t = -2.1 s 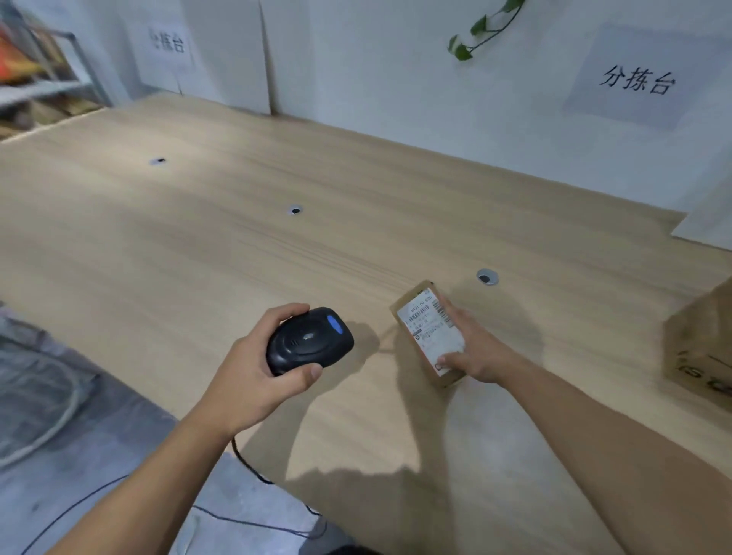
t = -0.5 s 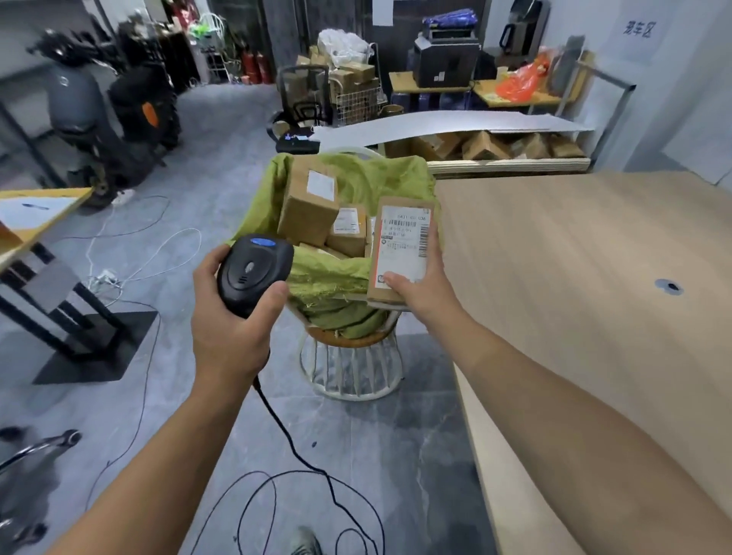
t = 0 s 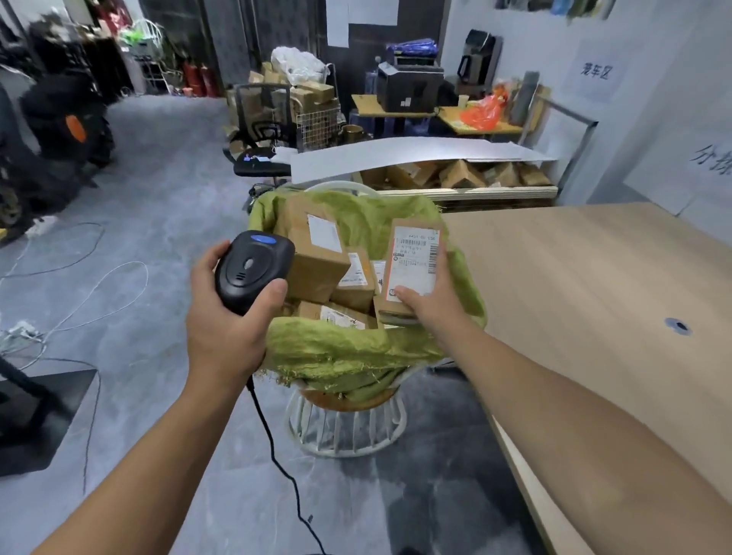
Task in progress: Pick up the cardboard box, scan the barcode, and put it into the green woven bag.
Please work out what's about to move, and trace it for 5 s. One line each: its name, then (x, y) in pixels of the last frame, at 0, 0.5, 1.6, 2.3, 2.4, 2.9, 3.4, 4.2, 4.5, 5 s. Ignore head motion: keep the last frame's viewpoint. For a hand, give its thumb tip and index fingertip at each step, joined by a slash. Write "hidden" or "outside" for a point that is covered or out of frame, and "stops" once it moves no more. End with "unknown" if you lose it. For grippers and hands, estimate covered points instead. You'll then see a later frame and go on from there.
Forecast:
black barcode scanner: (254, 269) (279, 213) (285, 203) (420, 276) (474, 308) outside hidden hidden hidden hidden
narrow cardboard box with orange-edged label: (411, 269) (369, 245) (339, 241) (339, 241) (339, 241) hidden hidden hidden hidden hidden
left hand: (279, 286)/(233, 244) (299, 219)/(262, 197) (302, 211)/(271, 190) (437, 302)/(416, 246) (492, 339)/(472, 273) unknown
right hand: (396, 294)/(441, 240) (362, 252)/(384, 223) (364, 231)/(371, 224) (539, 339)/(567, 311) (605, 387)/(639, 358) unknown

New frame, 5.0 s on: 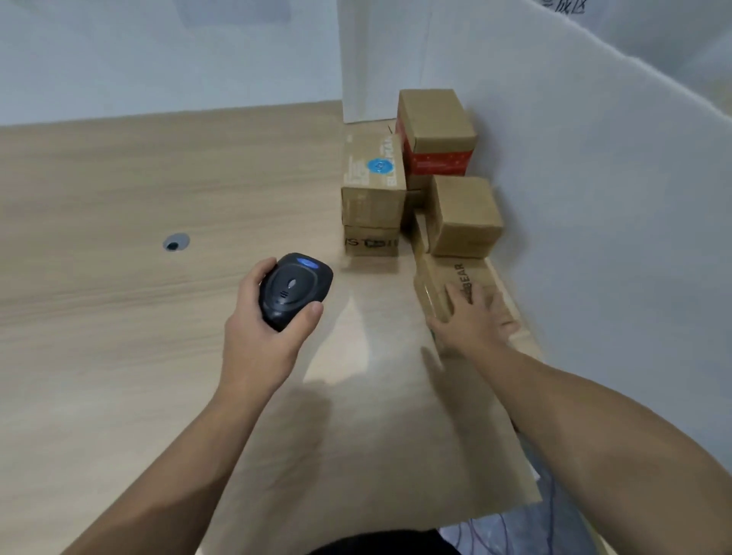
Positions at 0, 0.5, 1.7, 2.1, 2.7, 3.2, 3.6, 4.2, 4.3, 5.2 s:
black barcode scanner: (295, 289) (253, 336) (217, 389) (225, 384) (234, 368) (226, 390) (136, 451) outside hidden hidden
wide cardboard box with black lettering and yellow-cornered label: (457, 292) (398, 320) (341, 345) (354, 345) (327, 312) (316, 298) (251, 328) outside outside hidden
left hand: (318, 305)/(278, 260) (278, 346)/(232, 308) (246, 401)/(193, 366) (252, 396)/(201, 361) (260, 382)/(218, 346) (251, 404)/(207, 367) (173, 462)/(113, 430) outside unknown
right hand: (428, 317)/(449, 279) (393, 342)/(407, 298) (343, 369)/(350, 318) (362, 372)/(374, 322) (340, 347)/(351, 278) (330, 338)/(348, 276) (275, 363)/(285, 295) outside outside unknown

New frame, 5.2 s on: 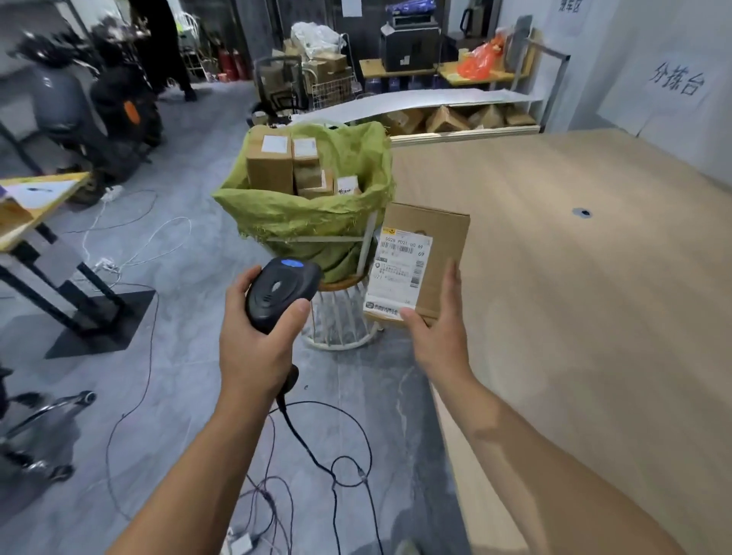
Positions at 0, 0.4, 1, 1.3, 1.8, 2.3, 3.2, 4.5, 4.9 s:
black barcode scanner: (281, 293) (244, 200) (224, 125) (242, 107) (267, 97) (267, 97) (256, 107) outside hidden
wide cardboard box with black lettering and yellow-cornered label: (416, 266) (327, 168) (271, 85) (302, 97) (323, 117) (324, 123) (287, 100) hidden hidden
left hand: (302, 308)/(267, 271) (260, 207)/(231, 184) (231, 126)/(215, 116) (250, 109)/(234, 101) (277, 98)/(260, 93) (276, 97)/(260, 93) (263, 108)/(254, 99) outside unknown
right hand: (407, 310)/(454, 259) (349, 228)/(383, 185) (318, 147)/(342, 110) (330, 148)/(349, 118) (336, 157)/(347, 139) (331, 153)/(341, 143) (337, 140)/(347, 131) unknown

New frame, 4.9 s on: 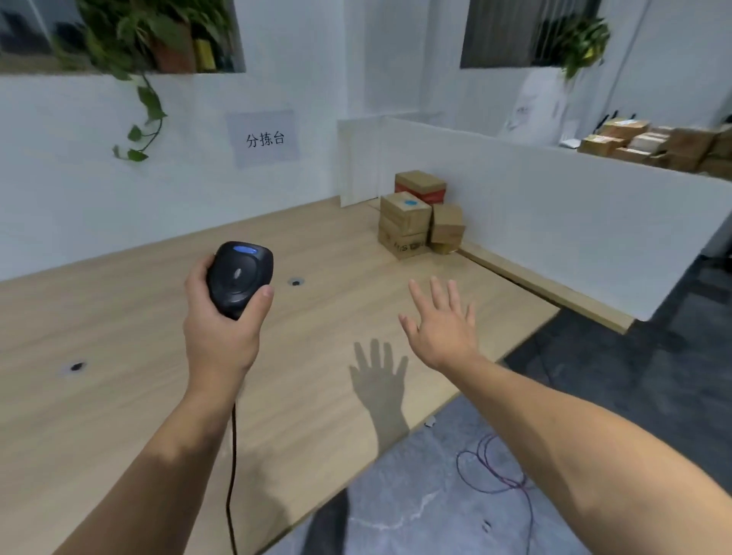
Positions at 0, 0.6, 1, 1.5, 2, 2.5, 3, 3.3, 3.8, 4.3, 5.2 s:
black barcode scanner: (239, 277) (347, 221) (358, 212) (368, 206) (373, 207) (377, 207) (371, 245) (360, 253) (355, 255) (365, 260) (369, 275)
cardboard box with blue round logo and blue-striped label: (405, 212) (405, 212) (405, 212) (405, 212) (404, 206) (396, 206) (384, 286) (385, 285) (375, 297) (372, 299) (352, 270)
left hand: (264, 290)/(219, 257) (365, 228)/(336, 204) (372, 220)/(348, 204) (382, 208)/(357, 199) (385, 206)/(358, 201) (390, 205)/(360, 201) (384, 244)/(354, 238) (374, 250)/(342, 247) (370, 254)/(338, 250) (379, 261)/(350, 256) (383, 266)/(351, 276)
right hand: (405, 310)/(413, 276) (450, 263)/(461, 239) (426, 239)/(433, 221) (411, 213)/(413, 199) (398, 209)/(403, 202) (399, 206)/(398, 197) (407, 281)/(397, 275) (390, 274)/(388, 262) (388, 281)/(375, 266) (386, 294)/(379, 269) (365, 277)/(362, 241)

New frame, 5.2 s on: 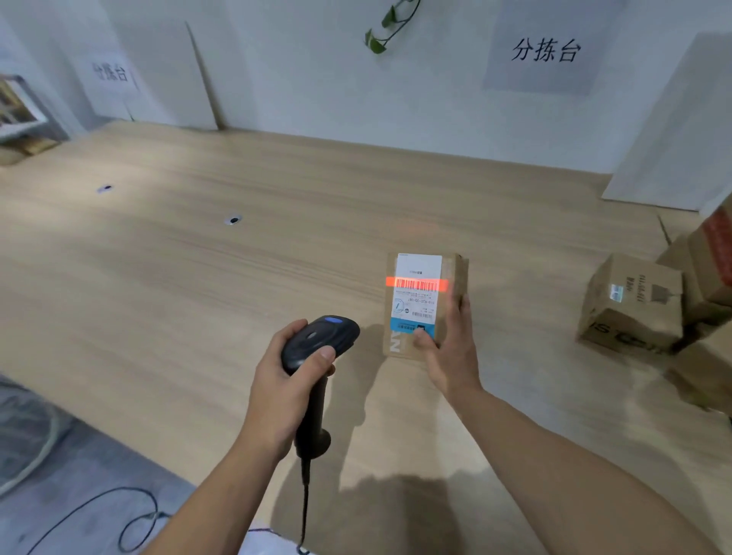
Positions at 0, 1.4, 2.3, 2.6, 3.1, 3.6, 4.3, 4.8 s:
black barcode scanner: (318, 346) outside outside outside outside outside outside outside
cardboard box with blue round logo and blue-striped label: (423, 306) outside outside outside outside outside outside outside
left hand: (331, 356)/(313, 324) outside outside outside outside outside outside outside
right hand: (420, 330)/(454, 279) outside outside outside outside outside outside outside

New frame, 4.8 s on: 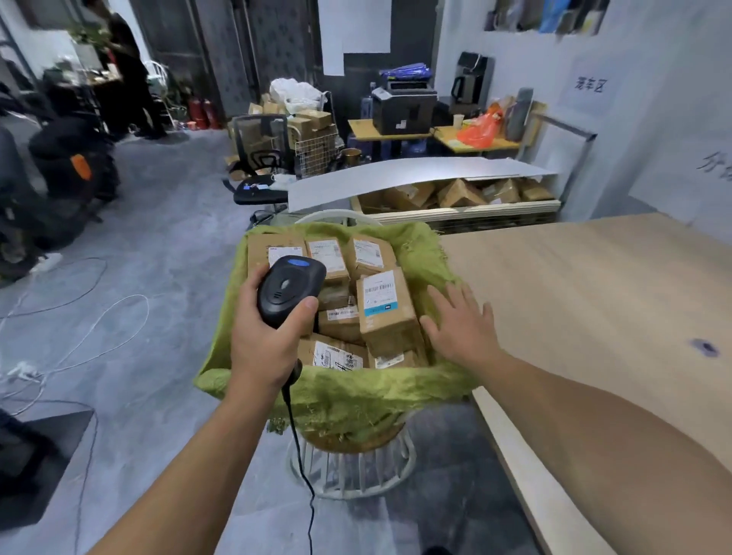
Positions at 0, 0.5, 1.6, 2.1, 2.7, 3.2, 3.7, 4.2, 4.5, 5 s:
black barcode scanner: (291, 289) (437, 407) hidden hidden hidden hidden hidden hidden hidden hidden
left hand: (314, 302)/(271, 263) (471, 456)/(430, 354) unknown
right hand: (424, 311)/(432, 284) (663, 504)/(705, 446) unknown

